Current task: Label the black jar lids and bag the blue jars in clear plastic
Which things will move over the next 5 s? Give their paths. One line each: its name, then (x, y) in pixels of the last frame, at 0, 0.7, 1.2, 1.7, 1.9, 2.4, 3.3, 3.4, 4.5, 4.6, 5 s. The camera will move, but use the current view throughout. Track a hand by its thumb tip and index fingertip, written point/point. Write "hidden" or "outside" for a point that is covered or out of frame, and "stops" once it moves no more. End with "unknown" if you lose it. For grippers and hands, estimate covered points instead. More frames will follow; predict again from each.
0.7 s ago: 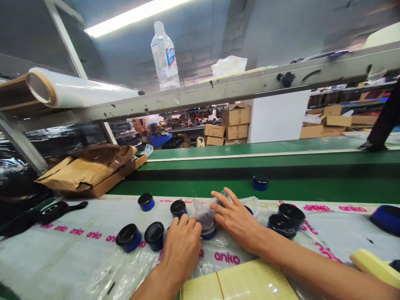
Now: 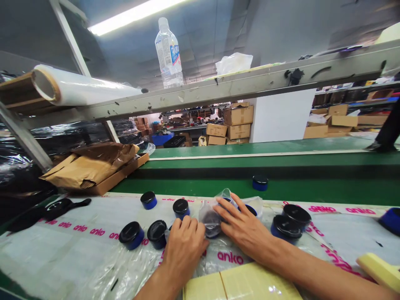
blue jar with black lid: (211, 225) (211, 223) (209, 221) (207, 220) (207, 219) (207, 218) (209, 215) (208, 215) (205, 220) (204, 219) (208, 214)
left hand: (205, 235)/(200, 235) (203, 238)/(203, 240) (201, 234)/(202, 237) (199, 231)/(201, 234) (200, 234)/(202, 238) (202, 232)/(202, 235) (205, 224)/(199, 216) (205, 218)/(203, 210) (191, 205)/(193, 213) (193, 206)/(194, 211) (195, 206)/(194, 215)
right hand: (221, 231)/(224, 228) (224, 237)/(225, 232) (220, 231)/(221, 231) (216, 226)/(219, 228) (216, 228)/(219, 228) (213, 224)/(217, 227) (207, 220)/(212, 214) (209, 219)/(214, 217) (199, 208)/(201, 207) (198, 205)/(202, 207) (210, 200)/(208, 203)

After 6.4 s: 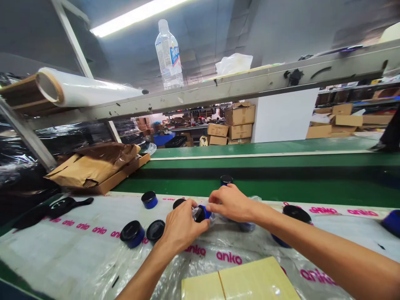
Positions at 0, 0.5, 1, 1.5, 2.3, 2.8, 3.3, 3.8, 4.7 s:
blue jar with black lid: (201, 214) (201, 216) (213, 231) (210, 235) (210, 232) (205, 232) (210, 253) (206, 248) hidden
clear plastic bag: (205, 217) (203, 216) (212, 229) (209, 237) (209, 238) (200, 242) (207, 257) (203, 253) hidden
left hand: (207, 221)/(199, 209) (203, 222)/(195, 212) (220, 235)/(202, 224) (200, 223)/(199, 230) (198, 221)/(198, 231) (195, 217)/(199, 222) (199, 224)/(202, 231) (198, 227)/(200, 234) (169, 215)/(178, 207)
right hand: (209, 205)/(210, 205) (217, 208)/(217, 212) (218, 218)/(218, 222) (217, 220)/(211, 224) (218, 217)/(214, 215) (218, 241)/(209, 236) (227, 250)/(217, 243) (212, 237)/(210, 241) (185, 224)/(185, 212)

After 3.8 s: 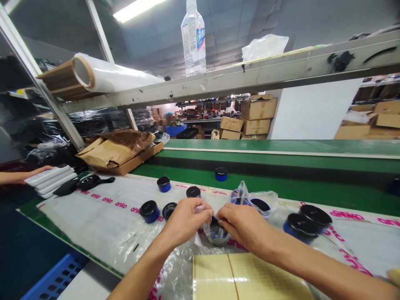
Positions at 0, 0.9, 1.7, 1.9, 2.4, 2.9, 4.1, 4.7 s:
blue jar with black lid: (216, 230) hidden (216, 197) stops
clear plastic bag: (215, 232) hidden (217, 194) stops
clear plastic bag: hidden (193, 214) (202, 227) (204, 231) (200, 221) (202, 225) (179, 199) (187, 207)
left hand: (211, 210)/(212, 216) (186, 196)/(192, 190) (197, 205)/(202, 196) (197, 207)/(204, 196) (201, 213)/(197, 196) (203, 218)/(182, 196) (174, 213)/(182, 208) (175, 220)/(180, 213)
right hand: (222, 221)/(220, 225) (200, 205)/(200, 195) (195, 205)/(202, 219) (193, 208)/(197, 216) (195, 206)/(196, 216) (193, 207)/(199, 203) (196, 202)/(193, 205) (201, 210)/(200, 216)

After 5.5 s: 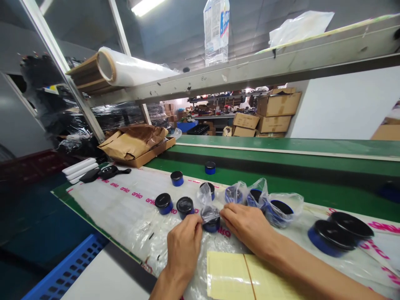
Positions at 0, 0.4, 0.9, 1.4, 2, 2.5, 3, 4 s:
blue jar with black lid: (211, 220) (211, 220) (211, 215) (209, 219) (221, 220) (224, 216) (225, 211) (218, 216)
clear plastic bag: (208, 208) (210, 216) (209, 210) (208, 215) (217, 215) (221, 221) (221, 213) (213, 218)
left hand: (197, 225)/(203, 224) (197, 228)/(203, 231) (204, 226)/(197, 206) (204, 231)/(198, 206) (209, 211)/(207, 208) (212, 208)/(213, 208) (206, 209)/(210, 201) (207, 212)/(207, 206)
right hand: (227, 217)/(223, 219) (229, 226)/(224, 226) (227, 221)/(219, 203) (224, 231)/(216, 211) (221, 203)/(216, 196) (225, 211)/(225, 203) (235, 201)/(228, 199) (228, 217)/(219, 206)

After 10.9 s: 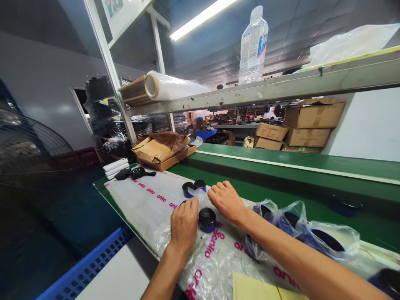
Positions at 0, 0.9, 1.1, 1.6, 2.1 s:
clear plastic bag: (201, 199) (209, 216) (208, 219) (203, 216) (215, 223)
left hand: (192, 209)/(196, 207) (195, 230)/(202, 234) (196, 234)/(201, 237) (201, 234)/(205, 236) (205, 222)/(204, 218)
right hand: (212, 197)/(212, 199) (219, 228)/(221, 231) (220, 237)/(221, 239) (216, 224)/(214, 227) (224, 202)/(217, 198)

